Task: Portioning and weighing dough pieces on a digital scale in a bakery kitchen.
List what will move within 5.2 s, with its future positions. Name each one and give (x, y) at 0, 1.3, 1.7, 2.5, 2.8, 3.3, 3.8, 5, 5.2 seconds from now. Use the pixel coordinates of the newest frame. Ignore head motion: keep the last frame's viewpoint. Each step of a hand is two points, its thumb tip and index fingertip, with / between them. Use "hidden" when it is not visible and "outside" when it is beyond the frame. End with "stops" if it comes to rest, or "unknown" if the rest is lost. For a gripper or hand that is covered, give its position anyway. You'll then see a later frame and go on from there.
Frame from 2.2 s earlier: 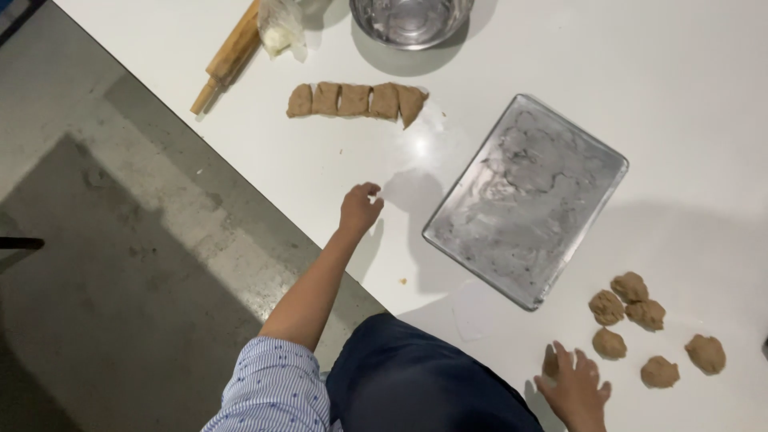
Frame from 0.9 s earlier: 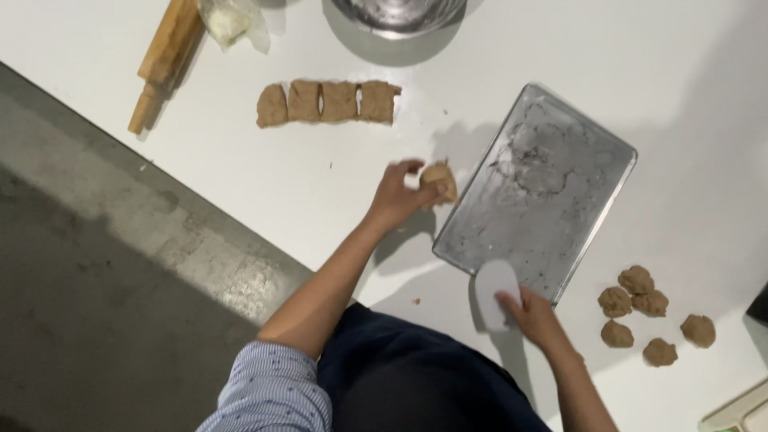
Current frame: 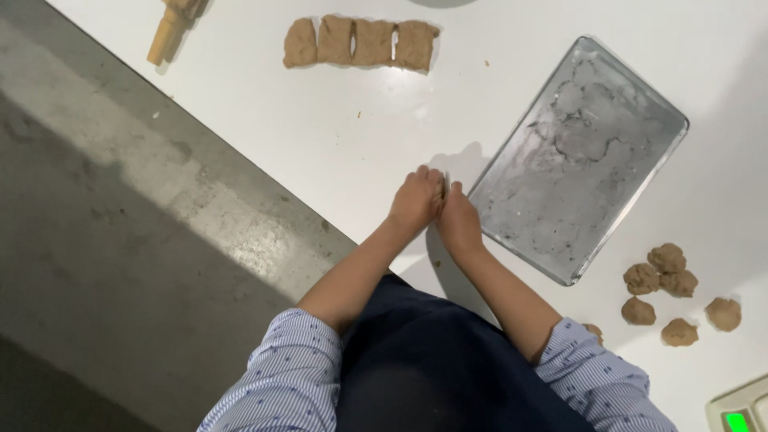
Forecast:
white plastic dough scraper: (445, 187) hidden hidden (578, 321) stops
rounded brown dough ball: (592, 335) (592, 335) (592, 335) (592, 335) (584, 312) (751, 386) (739, 370) (739, 380) (712, 381)
irregular brown dough piece: (437, 192) (471, 211) stops
small brown dough scrap: hidden (535, 301) (545, 324) (571, 322) (566, 314) (557, 299) (570, 305) (629, 357) (703, 382)
left hand: (438, 191)/(437, 183) (522, 302)/(525, 297) (536, 316)/(527, 317) (578, 319)/(571, 321) (556, 324)/(565, 312) (550, 316)/(553, 300) (565, 319)/(567, 307) (638, 372)/(628, 343) (708, 405)/(708, 371)
right hand: (440, 200)/(449, 195) (537, 315)/(544, 295) (551, 338)/(560, 317) (608, 333)/(606, 317) (576, 321)/(583, 302) (759, 381)/outside outside (737, 383)/(764, 389) (714, 389)/(736, 383)

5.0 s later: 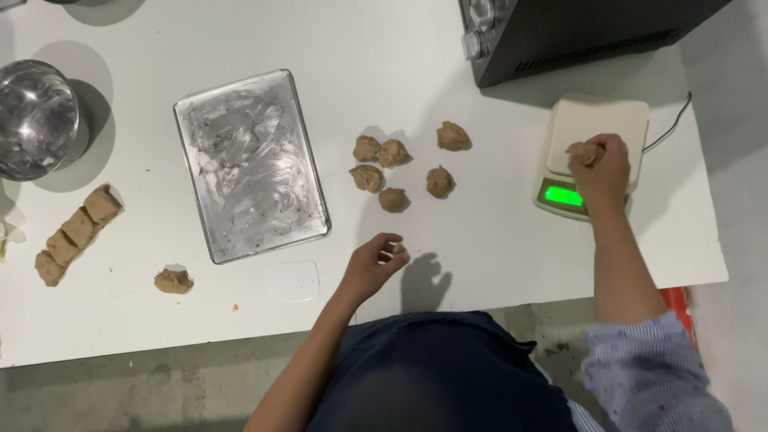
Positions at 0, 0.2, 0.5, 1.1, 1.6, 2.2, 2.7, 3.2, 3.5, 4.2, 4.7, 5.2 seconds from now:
rounded brown dough ball: (584, 154) (528, 188) (483, 221) (473, 234) (540, 190) (602, 124) (602, 124) (609, 136) (577, 144) (456, 226) (457, 220) (478, 156)
small brown dough scrap: (397, 251) (435, 221) (469, 219) (460, 230) (407, 221) (389, 242) (365, 229) (350, 229) (332, 222) (434, 205) (420, 219) (368, 230)
left hand: (405, 256)/(397, 239) (450, 235)/(440, 207) (484, 224)/(480, 203) (462, 226)/(455, 223) (396, 214)/(402, 208) (388, 246)/(389, 232) (366, 234)/(367, 228) (364, 241)/(353, 222) (357, 232)/(342, 215) (447, 216)/(439, 194) (424, 220)/(421, 206) (374, 231)/(373, 217)
right hand: (573, 162)/(592, 145) (516, 199)/(531, 176) (474, 236)/(480, 203) (465, 235)/(465, 226) (546, 189)/(549, 177) (645, 145)/(658, 118) (632, 137)/(634, 111) (592, 147)/(625, 120) (569, 158)/(601, 124) (462, 243)/(452, 210) (455, 222)/(456, 210) (513, 180)/(517, 149)

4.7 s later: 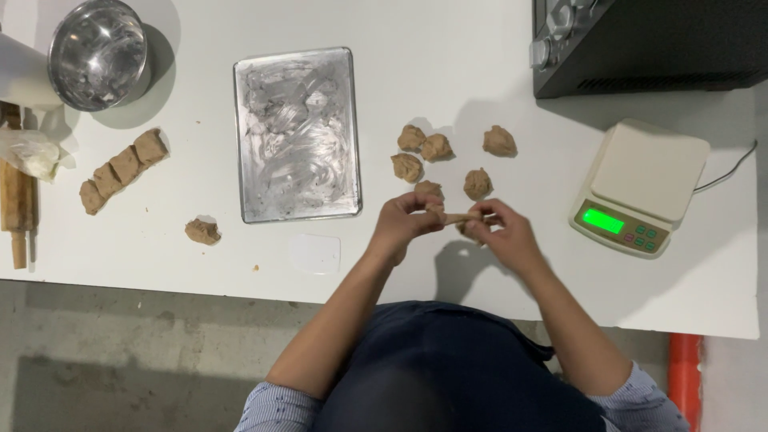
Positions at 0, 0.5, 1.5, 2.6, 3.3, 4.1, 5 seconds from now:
rounded brown dough ball: (472, 223) (511, 169) stops
irregular brown dough piece: (203, 230) (203, 230) (203, 230) (213, 227) (269, 204) (462, 177) (634, 143)
small brown dough scrap: (437, 215) (385, 217) (191, 235) (157, 210) stops
left hand: (439, 217)/(437, 203) (388, 221)/(388, 207) (212, 236)/(211, 233) (231, 238)/(207, 207) (259, 212)/(259, 189) (359, 227)/(354, 197) (351, 242)/(346, 225)
right hand: (469, 225)/(472, 213) (533, 194)/(543, 163) (340, 226)/(329, 218) (325, 251)/(327, 218) (284, 213)/(289, 199) (477, 174)/(466, 171) (755, 164)/(763, 145)

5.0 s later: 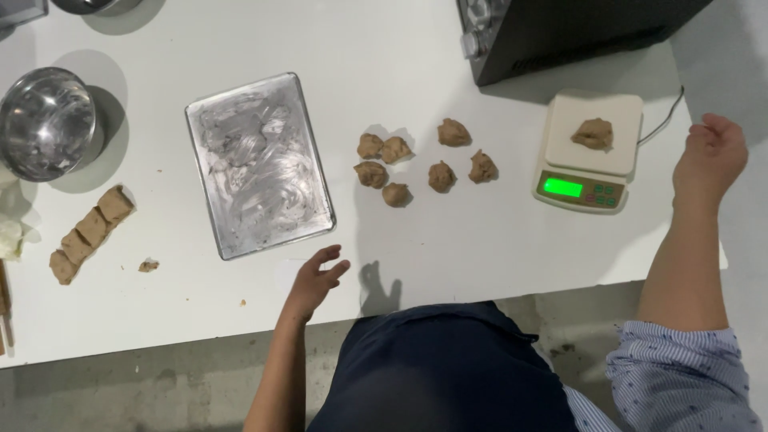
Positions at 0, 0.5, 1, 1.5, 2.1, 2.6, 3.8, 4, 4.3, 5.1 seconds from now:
irregular brown dough piece: (593, 134) (593, 134) (600, 146) (473, 221) (455, 241) (600, 160) (594, 156) (594, 152) (569, 171) (482, 227)
tiny brown dough scrap: hidden hidden hidden hidden hidden (358, 234) (332, 257) (348, 247) (375, 252) (457, 227)
left hand: (348, 264)/(341, 249) (348, 265)/(340, 250) (363, 271)/(357, 254) (473, 243)/(470, 212) (433, 239)/(424, 223) (350, 234)/(348, 219) (330, 259)/(327, 243) (349, 247)/(347, 236) (377, 246)/(377, 238) (460, 225)/(457, 223)
right hand: (703, 140)/(706, 122) (643, 137)/(655, 121) (599, 142)/(615, 133) (484, 227)/(472, 203) (445, 253)/(440, 230) (585, 159)/(597, 144) (627, 175)/(639, 154) (576, 161)/(614, 143) (566, 167)/(573, 158) (479, 237)/(477, 219)

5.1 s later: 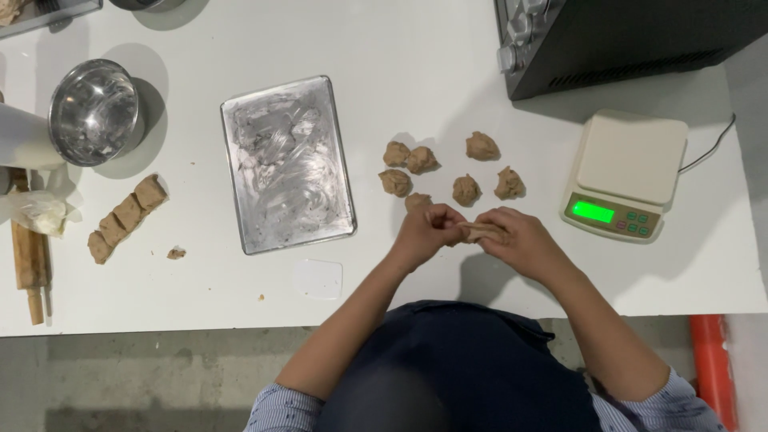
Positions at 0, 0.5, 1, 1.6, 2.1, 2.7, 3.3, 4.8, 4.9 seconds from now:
white plastic dough scraper: (318, 278) (318, 278) (318, 278) (318, 278) (318, 278) (318, 278) (318, 278) (338, 263) (339, 262)
irregular brown dough piece: (484, 232) (625, 171) (627, 155) (627, 155) (624, 167) (508, 231) (466, 205) stops
squarish brown dough piece: (150, 192) (150, 192) (150, 192) (150, 192) (150, 192) (150, 192) (150, 192) (176, 192) (173, 191)
tiny brown dough scrap: (460, 230) (422, 220) (378, 240) (319, 241) (311, 247) (278, 258) (210, 254) hidden hidden
left hand: (462, 229)/(460, 227) (410, 221)/(422, 210) (372, 237)/(377, 235) (318, 238)/(314, 238) (304, 240)/(305, 241) (287, 258)/(285, 256) (228, 266)/(212, 250) (201, 196)/(192, 181) (199, 197)/(192, 187)
right hand: (481, 242)/(480, 224) (606, 178)/(625, 163) (656, 155)/(676, 131) (687, 156)/(687, 147) (602, 173)/(616, 159) (512, 247)/(511, 210) (395, 253)/(389, 236) (365, 281)/(376, 251) (366, 275)/(377, 250)

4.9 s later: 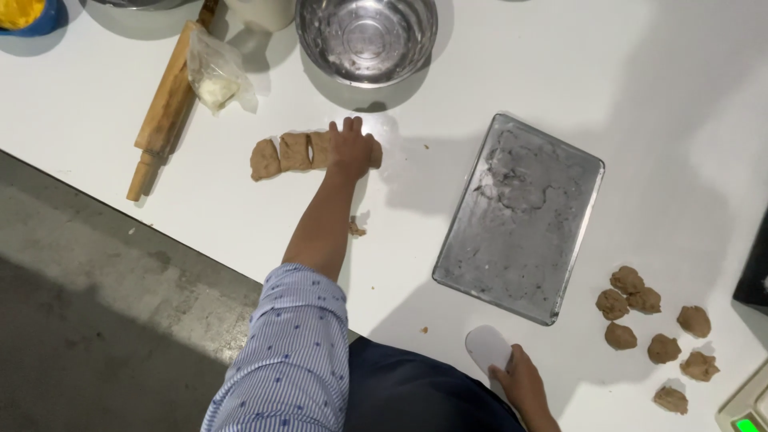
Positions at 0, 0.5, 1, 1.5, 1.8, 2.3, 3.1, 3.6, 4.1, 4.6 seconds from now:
white plastic dough scraper: (488, 350) (527, 317) (444, 288) (414, 278) (418, 270) (494, 341) hidden hidden hidden hidden
squarish brown dough piece: (368, 150) (415, 238) (408, 273) (400, 280) (391, 259) (413, 273) (562, 355) (759, 423) outside outside
left hand: (365, 163)/(363, 145) (421, 257)/(403, 222) (396, 273)/(396, 245) (405, 276)/(412, 260) (391, 264)/(393, 249) (411, 287)/(407, 258) (528, 327)/(525, 304) (524, 325)/(517, 312) (521, 322)/(515, 308) (504, 311)/(497, 297)
right hand: (490, 370)/(512, 352) (534, 329)/(532, 322) (447, 297)/(445, 292) (410, 270)/(408, 281) (418, 269)/(423, 275) (494, 350)/(508, 336) (567, 354)/(554, 343) outside/(749, 412) outside outside

